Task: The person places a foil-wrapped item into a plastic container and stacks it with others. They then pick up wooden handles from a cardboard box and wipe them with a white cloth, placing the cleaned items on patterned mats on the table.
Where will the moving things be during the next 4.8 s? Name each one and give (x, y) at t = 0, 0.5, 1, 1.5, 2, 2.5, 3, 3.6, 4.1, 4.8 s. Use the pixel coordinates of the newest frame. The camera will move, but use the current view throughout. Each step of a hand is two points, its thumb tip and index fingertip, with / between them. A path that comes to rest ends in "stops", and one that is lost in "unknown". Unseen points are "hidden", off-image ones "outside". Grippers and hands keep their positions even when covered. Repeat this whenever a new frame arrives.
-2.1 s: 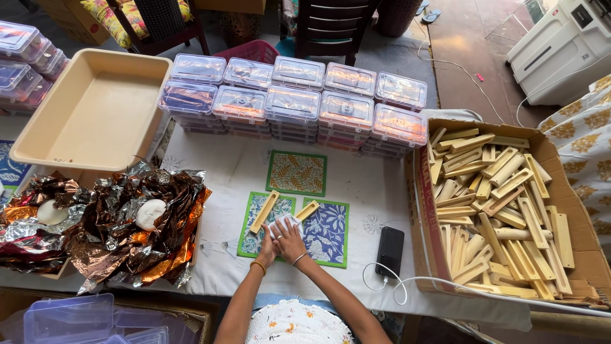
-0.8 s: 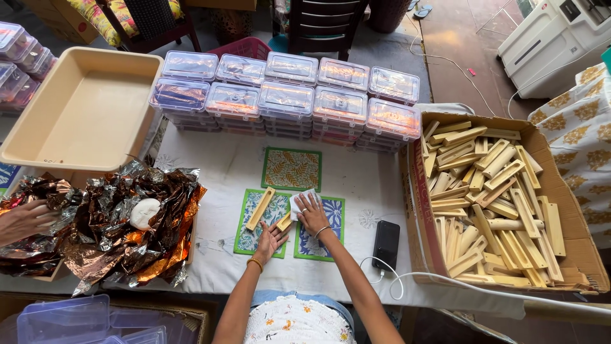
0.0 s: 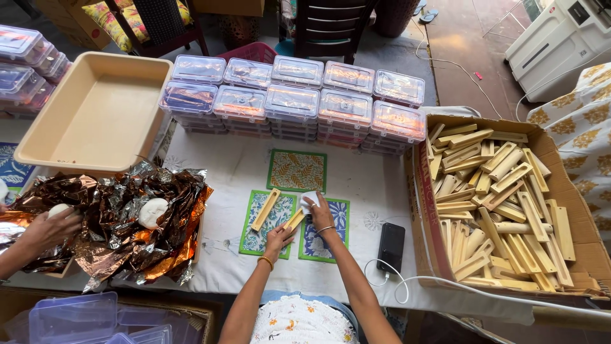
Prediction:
white cloth: (309, 201) (310, 206) (301, 212) (295, 214) (316, 207) (289, 221) (296, 212) (317, 202) (300, 212) (298, 214)
right hand: (307, 206)/(303, 195) (311, 220)/(304, 200) (292, 227)/(289, 209) (289, 225)/(288, 207) (312, 218)/(308, 203) (286, 234)/(283, 217) (289, 223)/(291, 206) (306, 212)/(309, 196) (294, 226)/(291, 209) (292, 227)/(288, 210)

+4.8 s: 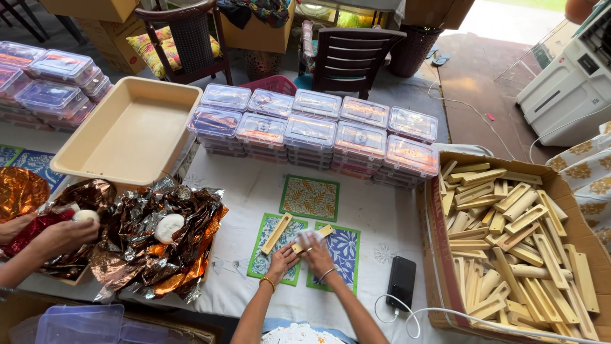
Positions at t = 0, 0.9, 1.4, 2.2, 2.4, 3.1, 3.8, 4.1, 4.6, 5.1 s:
white cloth: (308, 239) (325, 228) (302, 239) (322, 228) (319, 232) (327, 219) (325, 228) stops
left hand: (295, 251)/(294, 241) (297, 248)/(298, 241) (299, 249)/(297, 237) (312, 250)/(303, 240) (315, 244)/(309, 241) (314, 245)/(314, 244) (315, 247)/(314, 248) (310, 243)/(319, 249) (321, 246)/(315, 242) (319, 241)/(321, 250)
right hand: (302, 252)/(299, 234) (318, 239)/(318, 222) (297, 250)/(295, 233) (323, 233)/(322, 222) (320, 237)/(320, 232) (333, 219)/(335, 208) (323, 220)/(327, 219) (335, 212)/(328, 217) (329, 218)/(332, 214) (334, 223)/(316, 223)

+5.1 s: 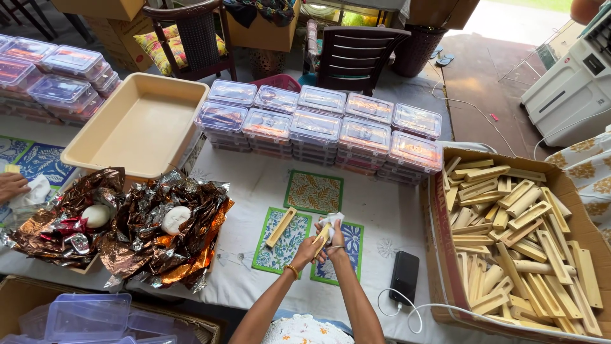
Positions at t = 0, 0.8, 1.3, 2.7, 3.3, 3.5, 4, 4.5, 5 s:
white cloth: (331, 222) (329, 223) (322, 225) (343, 227) (339, 226) (340, 216) (343, 218) (324, 227) (317, 241)
pale wooden handle: (321, 241) (324, 231) (324, 223) (327, 227) (326, 245) (328, 243) (328, 238) (326, 218) (309, 238)
left hand: (324, 237)/(326, 245) (317, 227)/(323, 242) (321, 243)/(317, 243) (324, 243)/(324, 252) (321, 247)/(324, 261) (322, 248)/(331, 263) (316, 237)/(331, 250) (320, 239)/(304, 214) (313, 237)/(308, 229)
right hand: (338, 218)/(320, 218) (324, 216)/(319, 222) (331, 219)/(317, 223) (359, 220)/(340, 213) (334, 213)/(332, 218) (338, 207)/(333, 210) (336, 209)/(339, 214) (313, 230)/(315, 235) (315, 251)/(316, 243)

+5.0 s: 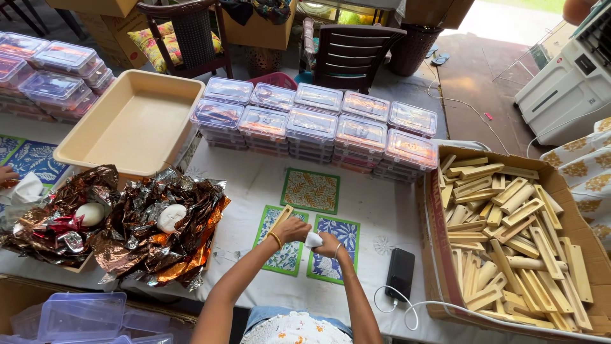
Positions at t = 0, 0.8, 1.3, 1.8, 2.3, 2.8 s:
white cloth: (314, 240) (321, 242) (324, 245) (331, 246) (334, 252) (333, 252)
pale wooden handle: (306, 237) (305, 244) (309, 253) (308, 238) (278, 224) (279, 225)
left hand: (310, 236)/(305, 227) (309, 252)/(295, 240) (319, 258)/(305, 269) (313, 248)/(299, 241) (280, 231)/(272, 225) (281, 231)/(273, 225)
right hand: (312, 250)/(314, 241) (307, 245)/(309, 242) (320, 238)/(324, 241) (341, 232)/(323, 244) (338, 237)/(326, 247) (338, 238)/(325, 248)

